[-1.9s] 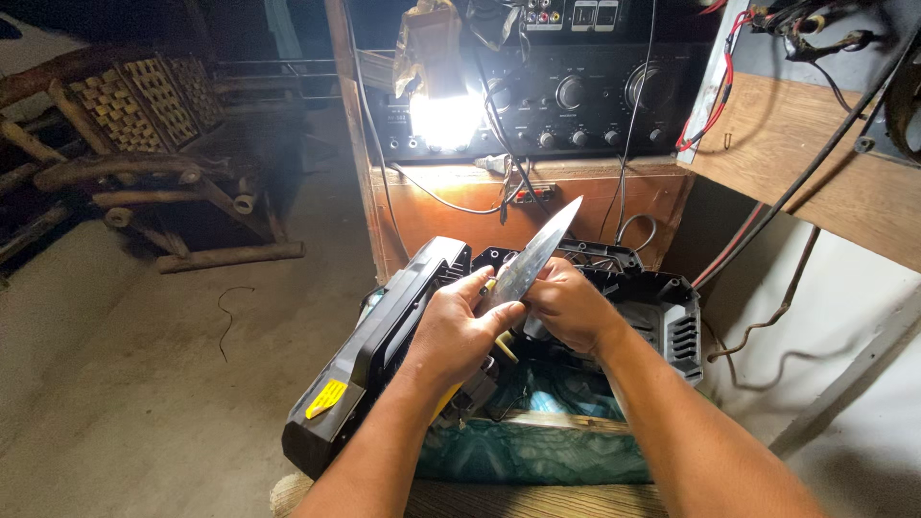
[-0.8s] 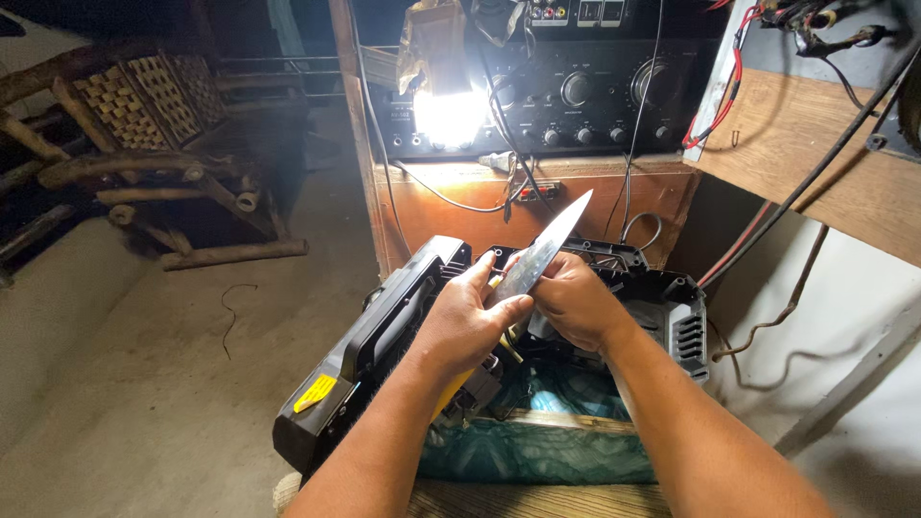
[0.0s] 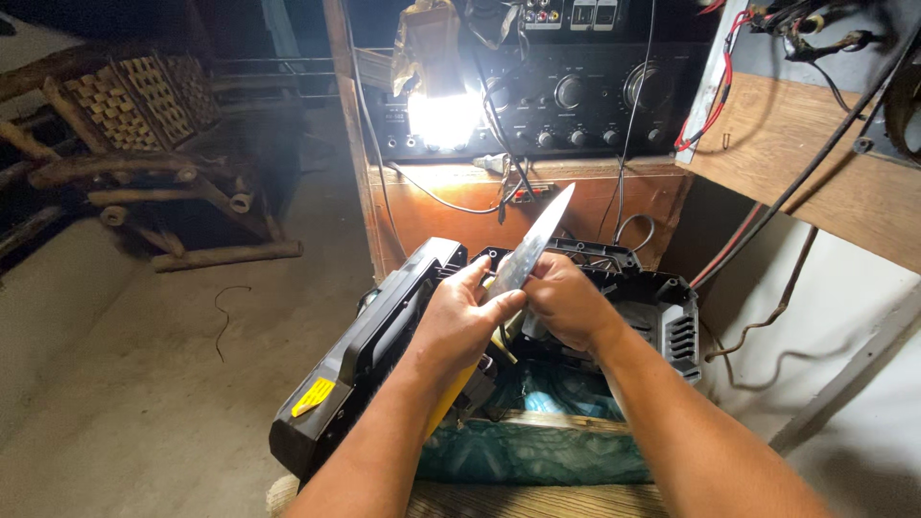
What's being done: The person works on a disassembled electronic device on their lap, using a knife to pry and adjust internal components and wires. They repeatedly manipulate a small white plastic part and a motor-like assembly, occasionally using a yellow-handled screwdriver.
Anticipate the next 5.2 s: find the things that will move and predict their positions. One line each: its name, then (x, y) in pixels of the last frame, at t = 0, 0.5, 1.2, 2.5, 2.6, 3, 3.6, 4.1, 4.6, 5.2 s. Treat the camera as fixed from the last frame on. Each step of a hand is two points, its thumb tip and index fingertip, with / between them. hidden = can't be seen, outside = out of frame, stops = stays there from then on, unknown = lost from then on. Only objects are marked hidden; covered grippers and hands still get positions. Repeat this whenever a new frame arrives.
yellow-handled knife: (501, 286) (501, 285) (477, 314) stops
black wire with stripped end: hidden hidden (501, 309) (500, 293) stops
left hand: (525, 293)/(495, 253) (522, 294)/(496, 258) (496, 275)/(506, 286) (510, 291)/(506, 292) (510, 294)/(506, 293) (509, 294)/(508, 297) (501, 283)/(498, 297) (498, 284)/(497, 296) (494, 282)/(493, 294) (501, 287)/(499, 299)
right hand: (509, 280)/(498, 283) (509, 280)/(496, 283) (523, 259)/(516, 254) (509, 270)/(501, 267) (507, 274)/(500, 271) (512, 265)/(512, 269) (514, 265)/(511, 272) (563, 247)/(550, 241) (512, 278)/(506, 255) (509, 276)/(504, 270)

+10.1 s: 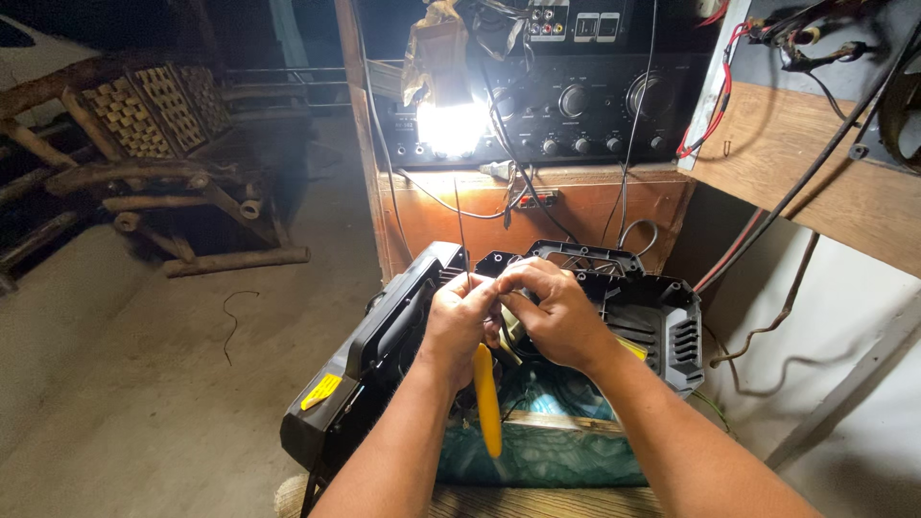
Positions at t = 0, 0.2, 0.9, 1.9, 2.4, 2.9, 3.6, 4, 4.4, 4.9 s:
right hand: (504, 296)/(503, 291) (512, 296)/(507, 292) (515, 299)/(513, 301) (505, 296)/(499, 286) (512, 286)/(507, 285) (528, 285)/(519, 265) (525, 267)/(526, 285) (519, 283)/(510, 285) (532, 315)/(535, 290) (530, 385)/(532, 368)

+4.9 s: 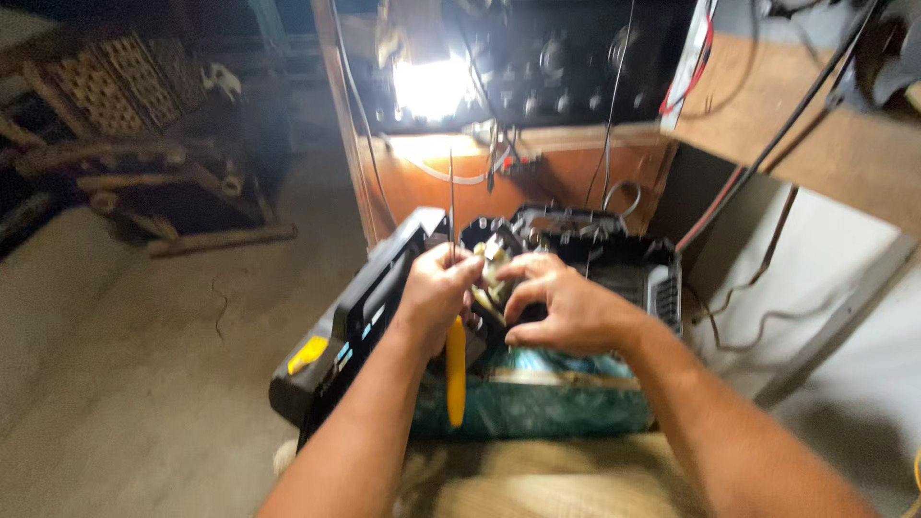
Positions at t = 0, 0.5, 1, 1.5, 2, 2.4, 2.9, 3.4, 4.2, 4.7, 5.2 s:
yellow-handled knife: (455, 291) (453, 299) (455, 298) (443, 293) (429, 294) (419, 290) (406, 276) (402, 271) (401, 251) (420, 266) (391, 255)
black casing half with yellow sticker: (363, 314) (363, 314) (363, 314) (358, 318) (346, 315) (334, 312) (321, 314) (316, 319) (345, 331) (335, 334) (333, 340)
motor and pump assembly: (484, 302) (484, 308) (485, 307) (484, 305) (478, 304) (474, 302) (475, 289) (474, 281) (483, 297) (483, 304) (483, 307)
black wire with stripped end: (479, 259) (482, 272) (480, 271) (471, 274) (459, 273) (448, 260) (428, 251) (426, 249) (446, 242) (454, 251) (422, 247)
left hand: (481, 263)/(479, 277) (481, 272)/(478, 281) (482, 271)/(479, 279) (468, 270)/(466, 274) (454, 267)/(453, 272) (441, 256)/(441, 264) (423, 243)/(419, 253) (418, 238)/(414, 252) (445, 235)/(438, 241) (452, 248)/(450, 251) (417, 218)/(418, 223)
right hand: (514, 346)/(515, 331) (518, 365)/(503, 348) (507, 291)/(504, 287) (503, 373)/(503, 347) (501, 317)/(507, 318) (500, 308)/(505, 311) (505, 265)/(512, 272) (498, 243)/(505, 250) (508, 274)/(513, 276) (512, 295)/(515, 292) (512, 297)/(509, 294)

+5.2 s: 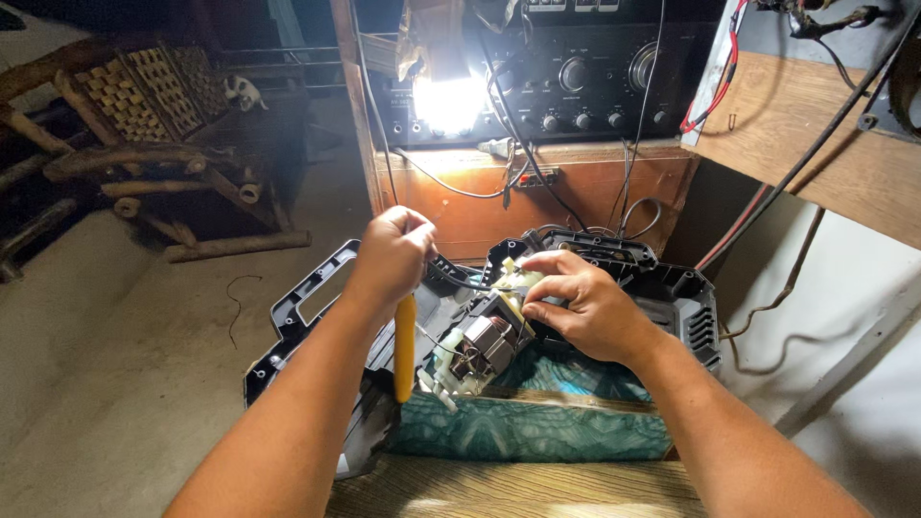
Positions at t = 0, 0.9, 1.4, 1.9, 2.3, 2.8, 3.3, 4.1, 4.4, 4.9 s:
yellow-handled knife: (404, 266) (421, 295) (424, 313) (400, 277) (390, 272) (372, 239) (359, 204) (349, 204) (347, 190) (368, 182)
black casing half with yellow sticker: (345, 353) (344, 352) (348, 352) (379, 384) (379, 386) (376, 382) (368, 371) (361, 372) (362, 361) (369, 356)
black wire with stripped end: (436, 259) (466, 291) (473, 288) (434, 286) (421, 265) (402, 240) (409, 185) (386, 193) (380, 182) (399, 157)
left hand: (432, 230)/(432, 234) (458, 284)/(460, 287) (463, 293)/(465, 299) (438, 253)/(436, 257) (421, 248)/(418, 252) (388, 205)/(389, 209) (406, 185)/(406, 184) (377, 178)/(386, 180) (369, 160)/(377, 160) (395, 156)/(401, 156)
right hand: (526, 312)/(524, 308) (519, 318)/(523, 309) (526, 330)/(529, 319) (522, 329)/(529, 320) (523, 329)/(529, 317) (522, 329)/(527, 318) (523, 330)/(528, 321) (522, 331)/(527, 320) (521, 335)/(527, 324) (526, 345)/(528, 322)

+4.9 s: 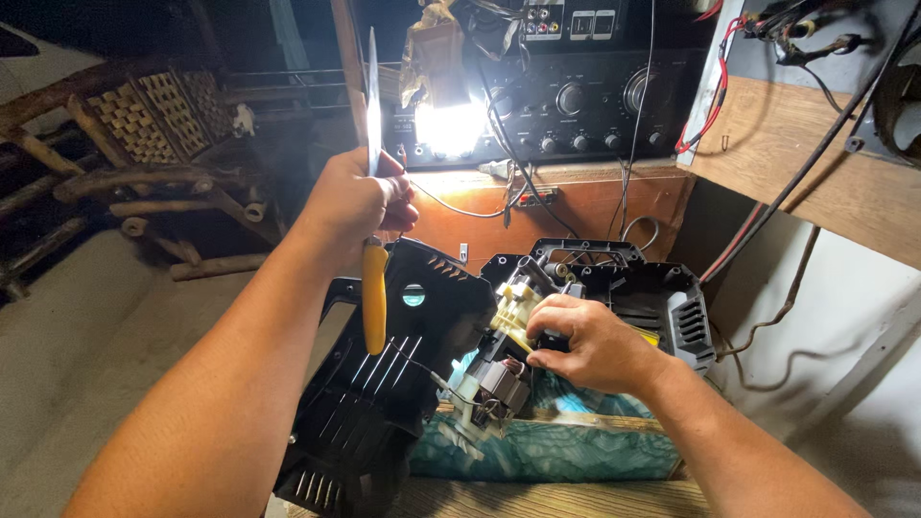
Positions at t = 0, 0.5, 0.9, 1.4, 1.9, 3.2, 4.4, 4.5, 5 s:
yellow-handled knife: (374, 204) (368, 211) (401, 240) (424, 265) (432, 285) (431, 239) (462, 338) stops
black casing half with yellow sticker: (374, 374) (372, 375) (381, 385) (385, 390) (388, 387) (409, 361) (389, 343) stops
black wire with stripped end: (404, 180) (397, 185) (439, 230) (461, 258) (473, 268) (483, 230) (496, 314) stops
left hand: (400, 179)/(406, 178) (396, 186)/(399, 182) (436, 222)/(441, 224) (453, 252)/(458, 251) (468, 273)/(469, 275) (472, 216)/(474, 212) (497, 322)/(491, 328) stops
right hand: (530, 362)/(532, 339) (532, 368)/(533, 342) (535, 346)/(534, 333) (538, 334)/(533, 319) (500, 297)/(503, 275) (507, 262)/(513, 260) (496, 268)/(500, 263) (494, 267)/(501, 258) (541, 317)/(526, 297)

